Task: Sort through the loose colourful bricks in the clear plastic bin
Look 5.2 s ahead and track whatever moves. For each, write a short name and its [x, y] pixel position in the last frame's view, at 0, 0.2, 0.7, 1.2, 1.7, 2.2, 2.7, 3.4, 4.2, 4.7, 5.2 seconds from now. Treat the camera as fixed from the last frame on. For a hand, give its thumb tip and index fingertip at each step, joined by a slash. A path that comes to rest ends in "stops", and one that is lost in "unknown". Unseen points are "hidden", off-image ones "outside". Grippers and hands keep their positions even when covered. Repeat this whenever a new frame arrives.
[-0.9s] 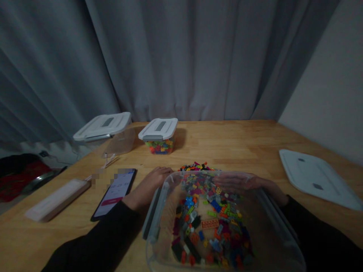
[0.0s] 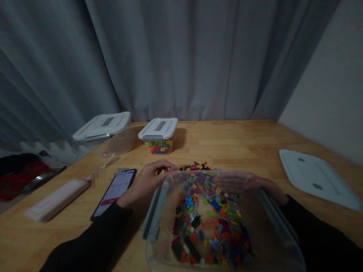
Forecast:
left hand: [175, 172]/[175, 171] [175, 169]/[174, 169] [173, 171]/[170, 170] [176, 180]/[176, 179] [171, 199]/[175, 196] [170, 194]/[176, 197] [174, 191]/[176, 196] [173, 171]/[171, 171] [171, 179]/[173, 179] [172, 182]/[177, 176] [173, 184]/[177, 181]

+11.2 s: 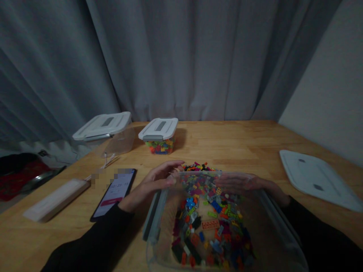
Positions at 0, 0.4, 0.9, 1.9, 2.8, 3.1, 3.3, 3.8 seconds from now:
left hand: [175, 180]/[183, 164] [177, 186]/[195, 177] stops
right hand: [244, 186]/[222, 179] [237, 172]/[231, 170] [231, 186]/[233, 184] [230, 186]/[232, 185] [230, 187]/[231, 184] [231, 186]/[232, 184] [231, 184]/[231, 182] [242, 169]/[240, 167]

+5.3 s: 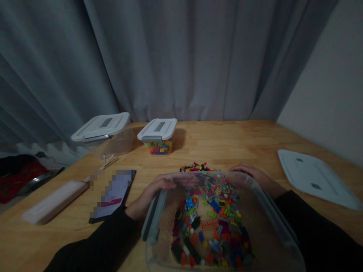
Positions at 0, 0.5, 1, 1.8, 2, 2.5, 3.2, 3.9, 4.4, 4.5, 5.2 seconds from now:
right hand: [235, 180]/[230, 173] [232, 192]/[224, 180] [232, 187]/[228, 182] [233, 183]/[228, 179] [234, 183]/[229, 178] [234, 179]/[230, 177] [246, 173]/[243, 165] [244, 169]/[239, 164] [229, 184]/[224, 175] stops

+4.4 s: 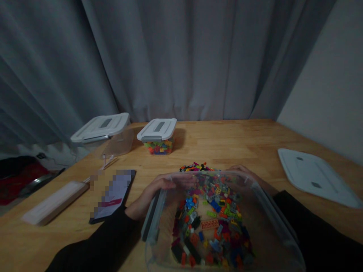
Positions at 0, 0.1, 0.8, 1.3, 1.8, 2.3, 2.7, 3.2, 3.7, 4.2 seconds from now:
small black brick: hidden hidden hidden hidden hidden hidden hidden [243, 164] [242, 169] [242, 182]
right hand: [229, 184]/[224, 175] [229, 185]/[223, 177] [230, 184]/[223, 177] [230, 182]/[225, 177] [233, 180]/[226, 176] [232, 182]/[226, 179] [235, 177]/[231, 173] [243, 162]/[241, 167] [243, 168]/[240, 168] [245, 176]/[241, 179]

